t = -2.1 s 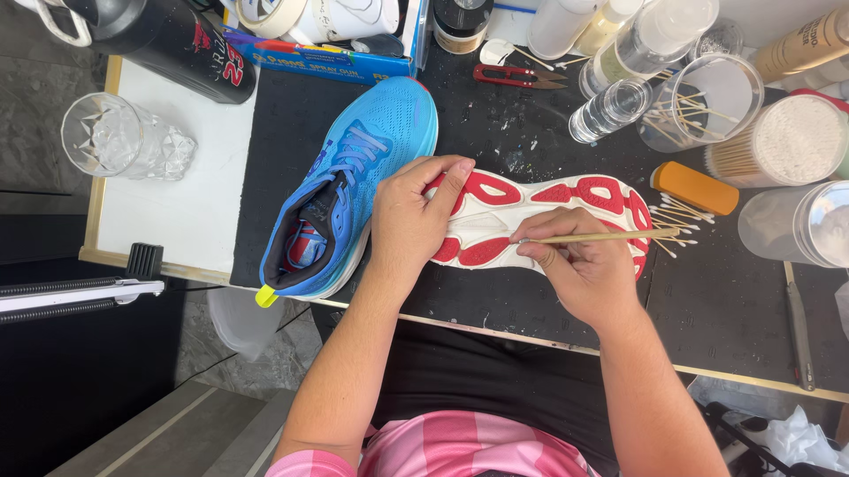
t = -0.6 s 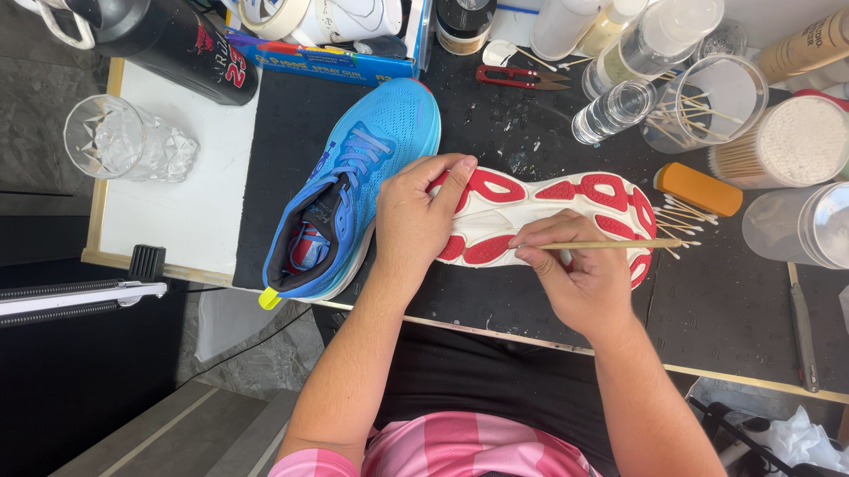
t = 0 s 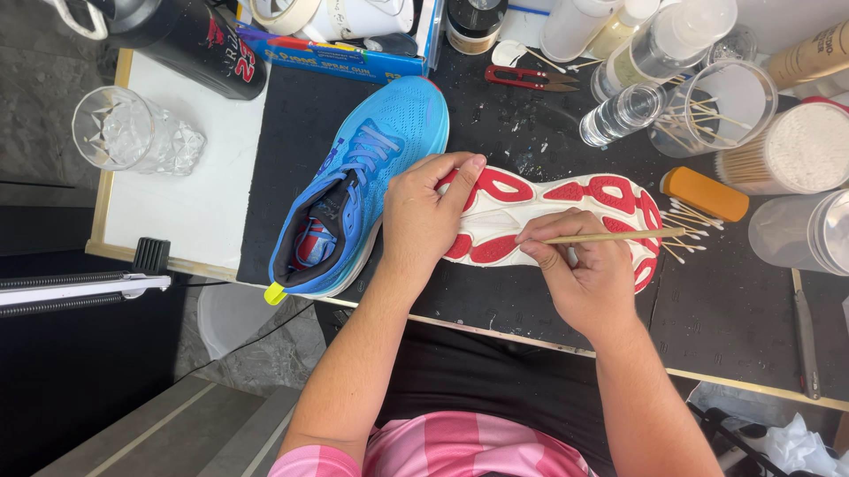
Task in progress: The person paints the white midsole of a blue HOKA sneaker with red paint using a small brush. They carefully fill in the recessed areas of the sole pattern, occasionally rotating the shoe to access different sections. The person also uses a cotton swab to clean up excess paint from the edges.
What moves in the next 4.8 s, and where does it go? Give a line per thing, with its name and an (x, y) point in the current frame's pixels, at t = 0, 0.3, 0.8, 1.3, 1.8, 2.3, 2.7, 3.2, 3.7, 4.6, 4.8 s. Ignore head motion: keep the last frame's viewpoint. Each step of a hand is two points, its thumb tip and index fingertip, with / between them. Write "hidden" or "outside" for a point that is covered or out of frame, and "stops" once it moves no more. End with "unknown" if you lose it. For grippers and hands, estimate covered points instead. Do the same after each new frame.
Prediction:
small wooden paintbrush: (601, 237) (599, 241) (585, 231) (588, 244) (601, 210) (601, 209) (591, 224) (591, 225) (606, 212) (613, 205) (593, 214)
left hand: (481, 160)/(478, 160) (482, 164)/(477, 163) (483, 161)/(477, 158) (487, 177)/(489, 163) (499, 278)/(509, 150) stops
right hand: (528, 243)/(539, 236) (525, 246)/(539, 240) (518, 247)/(529, 241) (527, 256)/(533, 249) (533, 237)/(543, 226) (532, 228)/(542, 221) (525, 236)/(535, 226) (520, 242)/(528, 235) (531, 238)/(540, 228) (538, 225)/(546, 214) (519, 235)/(529, 228)

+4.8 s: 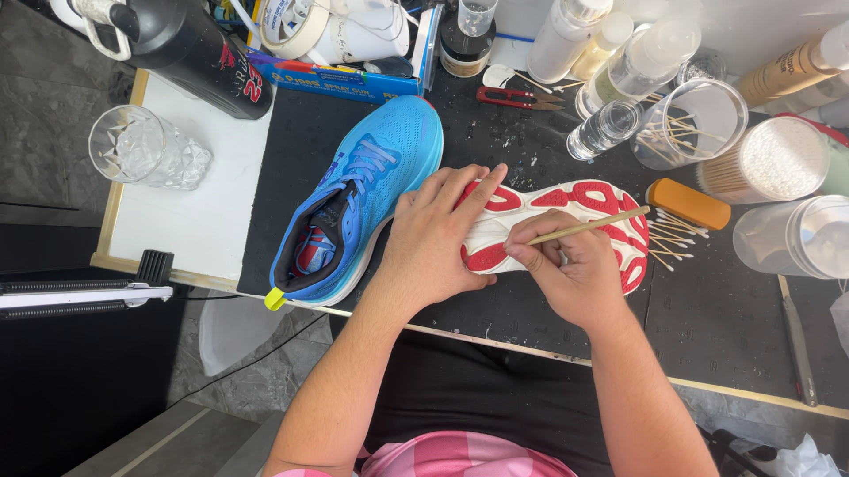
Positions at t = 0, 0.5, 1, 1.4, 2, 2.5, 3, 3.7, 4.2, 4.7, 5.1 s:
small wooden paintbrush: (578, 229) (573, 232) (563, 241) (566, 236) (568, 234) (566, 238) (567, 246) (577, 255) (571, 256) (586, 240) (582, 241)
right hand: (511, 250)/(520, 243) (507, 255)/(513, 245) (501, 265)/(504, 253) (504, 262)/(506, 250) (504, 261)/(511, 250) (504, 266)/(508, 255) (500, 264)/(507, 253) (508, 262)/(515, 255) (506, 269)/(513, 265) (522, 253)/(532, 244) (518, 253)/(527, 246)

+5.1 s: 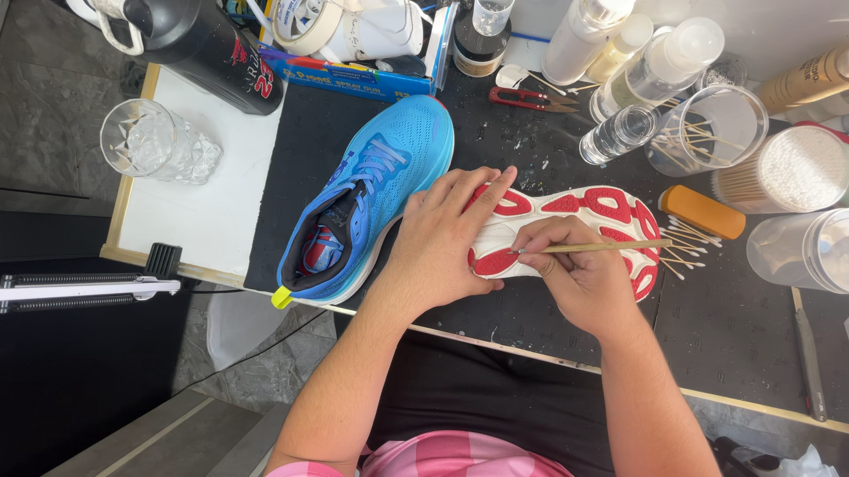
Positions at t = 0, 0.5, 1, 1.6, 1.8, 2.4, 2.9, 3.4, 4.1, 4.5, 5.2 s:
small wooden paintbrush: (592, 246) (594, 243) (595, 241) (586, 242) (598, 234) (586, 245) (572, 278) (571, 285) (575, 273) (559, 253) (549, 250)
left hand: (495, 294)/(513, 173) (496, 296)/(513, 171) (495, 296)/(512, 172) (495, 296)/(512, 173) (494, 297)/(510, 173) (482, 291)/(498, 214) (484, 288)/(497, 208) stops
right hand: (527, 257)/(536, 250) (527, 257)/(539, 247) (527, 255)/(537, 244) (527, 257)/(531, 249) (531, 251)/(538, 243) (518, 267)/(525, 255) (502, 284)/(513, 272) (504, 284)/(511, 271) (509, 271)/(521, 263) (499, 268)/(506, 255) (495, 261)/(496, 251)

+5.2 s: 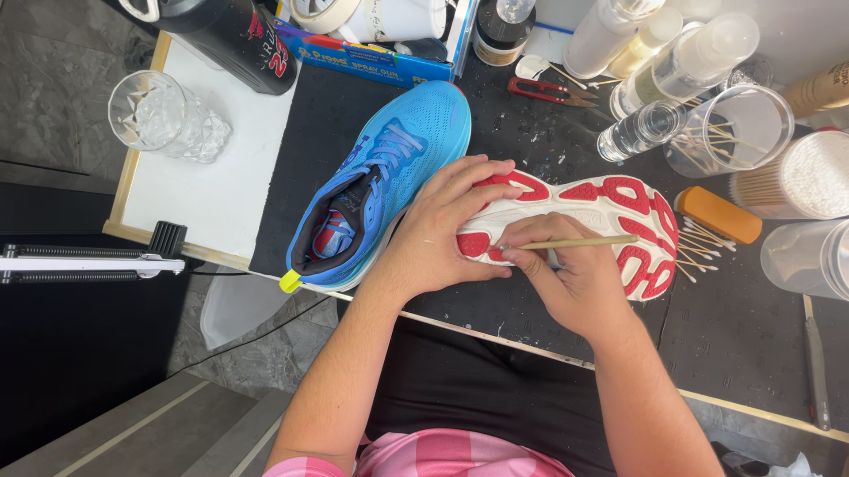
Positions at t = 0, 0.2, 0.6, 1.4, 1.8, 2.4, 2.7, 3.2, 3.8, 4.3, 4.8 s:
small wooden paintbrush: (568, 244) (561, 253) (574, 238) (562, 252) (587, 247) (568, 256) (571, 246) (610, 224) (591, 234) (563, 220) (566, 216)
left hand: (503, 278)/(517, 192) (502, 278)/(517, 194) (498, 282)/(520, 194) (500, 282)/(522, 196) (498, 284)/(519, 197) (498, 286)/(518, 197) (493, 286)/(520, 198) (479, 295)/(454, 257) (502, 291)/(457, 180) (498, 283)/(451, 176) (498, 286)/(448, 176)
right hand: (511, 252)/(514, 242) (508, 258)/(509, 245) (515, 253)/(518, 240) (508, 257)/(510, 249) (521, 260)/(522, 257) (508, 261)/(505, 254) (510, 263)/(509, 254) (546, 246)/(553, 236) (516, 256)/(524, 239) (501, 244)/(504, 230) (499, 248)/(503, 234)

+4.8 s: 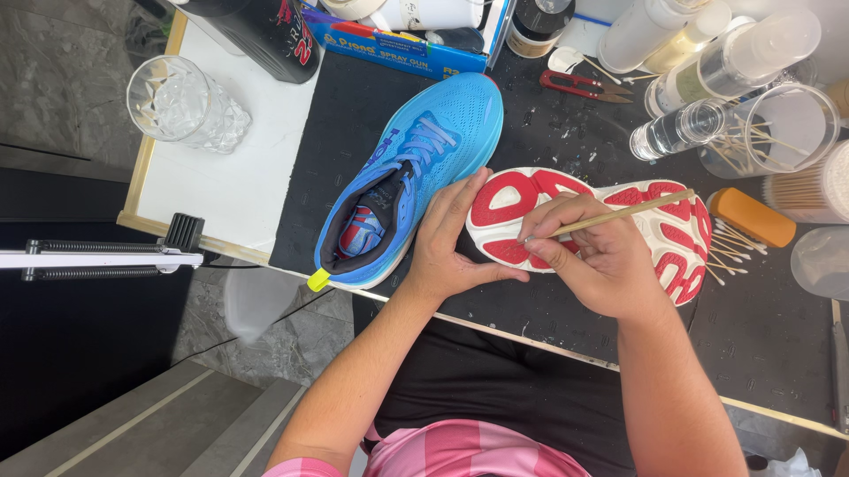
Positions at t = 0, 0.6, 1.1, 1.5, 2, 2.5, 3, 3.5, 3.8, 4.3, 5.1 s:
small wooden paintbrush: (608, 217) (591, 229) (587, 235) (617, 220) (665, 222) (627, 207) (623, 208) (614, 206) (619, 203) (644, 191) (621, 242)
right hand: (535, 247)/(540, 234) (526, 256)/(532, 251) (522, 257)/(525, 252) (542, 258)/(555, 244) (576, 230)/(606, 202) (545, 221)/(562, 208) (543, 221)/(558, 207) (539, 226)/(550, 213) (540, 219)/(555, 207) (561, 210)/(578, 194) (543, 238)/(559, 233)

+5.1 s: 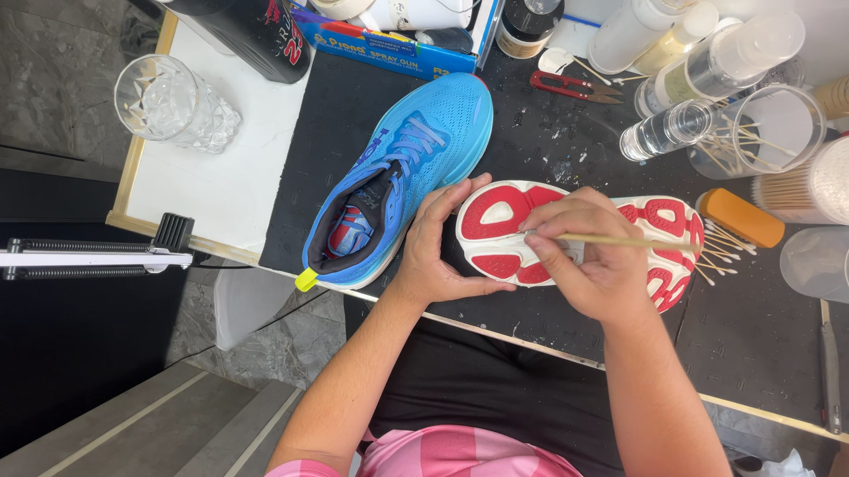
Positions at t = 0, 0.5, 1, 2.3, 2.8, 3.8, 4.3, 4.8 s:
blue sneaker with red-and-white sole: (580, 240) (572, 262) (574, 264) (621, 280) (615, 277) (638, 285) stops
small wooden paintbrush: (609, 240) (776, 358) (725, 339) (791, 365) (740, 324) (711, 335) (705, 330) (707, 318)
left hand: (514, 292)/(467, 185) (506, 283)/(467, 219) (474, 274)/(465, 215) (539, 334)/(534, 204) (538, 330)/(529, 201) (597, 337)/(607, 250) stops
right hand: (532, 237)/(547, 231) (738, 287)/(749, 277) (727, 304)/(717, 301) (813, 339)/(815, 291) (661, 289)/(669, 278) (643, 311)/(650, 299) (638, 311)/(642, 300) (631, 302)/(640, 291)

